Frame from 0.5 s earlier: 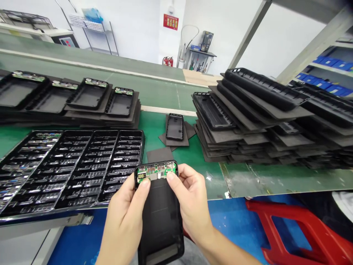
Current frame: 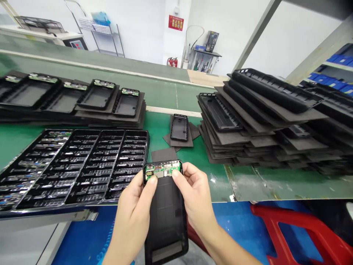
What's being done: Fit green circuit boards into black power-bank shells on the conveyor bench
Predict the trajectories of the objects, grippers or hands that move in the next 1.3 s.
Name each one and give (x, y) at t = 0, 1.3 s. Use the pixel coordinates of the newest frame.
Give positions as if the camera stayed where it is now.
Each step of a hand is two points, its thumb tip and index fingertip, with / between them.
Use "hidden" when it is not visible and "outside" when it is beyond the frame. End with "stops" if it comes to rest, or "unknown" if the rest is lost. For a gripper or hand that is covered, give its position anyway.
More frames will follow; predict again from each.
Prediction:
black power-bank shell: (165, 212) (178, 186)
green circuit board: (163, 172) (170, 161)
right hand: (172, 169)/(173, 178) (174, 158)/(174, 164)

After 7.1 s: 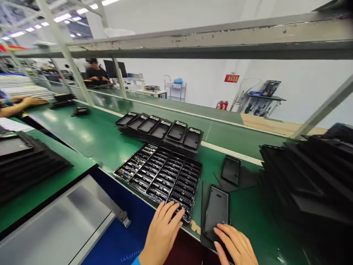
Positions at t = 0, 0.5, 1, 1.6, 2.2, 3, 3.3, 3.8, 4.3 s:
black power-bank shell: (217, 213) (217, 213) (217, 213) (217, 213) (217, 213) (226, 215) (228, 237) (229, 247) (229, 250)
green circuit board: hidden hidden hidden (201, 209) (234, 226) (240, 205) (239, 210) (239, 212) (237, 212)
left hand: (176, 220)/(185, 210) (182, 212)/(184, 212) (179, 209)/(179, 214) (184, 209)/(191, 202) (213, 222)/(225, 211) (225, 200)/(223, 203) (227, 204)/(226, 199) (227, 208)/(234, 211) (222, 201)/(233, 208)
right hand: (216, 238)/(213, 228) (147, 178)/(147, 177) (130, 157)/(133, 156) (195, 207)/(194, 201) (242, 235)/(238, 223) (249, 214)/(245, 205) (249, 220)/(243, 210) (249, 221)/(240, 216) (244, 217)/(241, 219)

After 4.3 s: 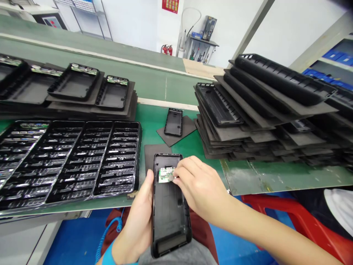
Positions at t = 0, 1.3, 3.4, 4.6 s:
black power-bank shell: (170, 205) (168, 216) (168, 216) (166, 226)
green circuit board: (171, 174) (163, 167) (162, 170) (162, 177)
left hand: (155, 170)/(170, 169) (151, 177)/(152, 187) (150, 189)/(163, 177) (138, 193)/(154, 180)
right hand: (176, 177)/(175, 179) (168, 180)/(164, 177) (164, 187)/(163, 188) (164, 179)/(160, 182)

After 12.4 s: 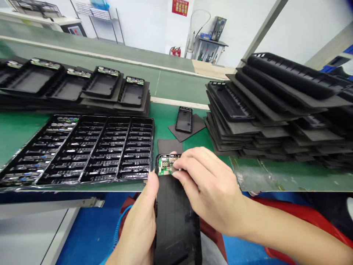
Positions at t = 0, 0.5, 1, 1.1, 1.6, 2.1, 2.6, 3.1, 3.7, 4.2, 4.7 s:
black power-bank shell: (176, 215) (175, 215) (174, 209) (175, 209) (178, 208) (178, 207) (176, 206) (175, 210) (171, 213) (169, 216) (173, 215)
left hand: (156, 168)/(169, 169) (162, 180)/(157, 169) (164, 167)/(168, 157) (166, 168)/(169, 158) (168, 170)/(167, 157) (167, 171)/(162, 159) (162, 174)/(159, 158) (164, 175)/(160, 159) (164, 174)/(167, 164) (163, 175)/(161, 160) (154, 165)/(174, 167)
right hand: (186, 169)/(173, 170) (172, 170)/(170, 158) (181, 170)/(182, 152) (183, 169)/(182, 158) (185, 171)/(184, 155) (185, 167)/(185, 163) (182, 168)/(182, 149) (179, 177)/(178, 152) (183, 177)/(181, 157) (183, 177)/(175, 159) (179, 179)/(175, 172)

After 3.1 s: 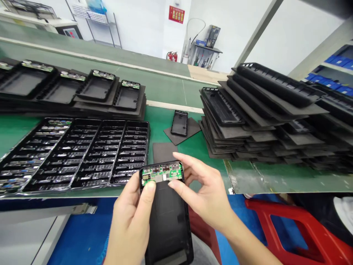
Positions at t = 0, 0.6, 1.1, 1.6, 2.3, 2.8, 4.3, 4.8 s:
black power-bank shell: (167, 216) (163, 219) (161, 221) (166, 221) (165, 225) (163, 226) (163, 215) (158, 208)
left hand: (157, 180)/(154, 164) (157, 179)/(161, 169) (157, 180)/(155, 164) (148, 170)/(168, 171) (147, 174)/(166, 166) (158, 182)/(158, 168) (153, 182)/(154, 168) unknown
right hand: (171, 182)/(171, 157) (176, 182)/(174, 162) (175, 182)/(169, 164) (172, 183)/(169, 176) (174, 182)/(167, 183) (168, 184)/(163, 170) (168, 184)/(172, 164) (174, 215)/(180, 185)

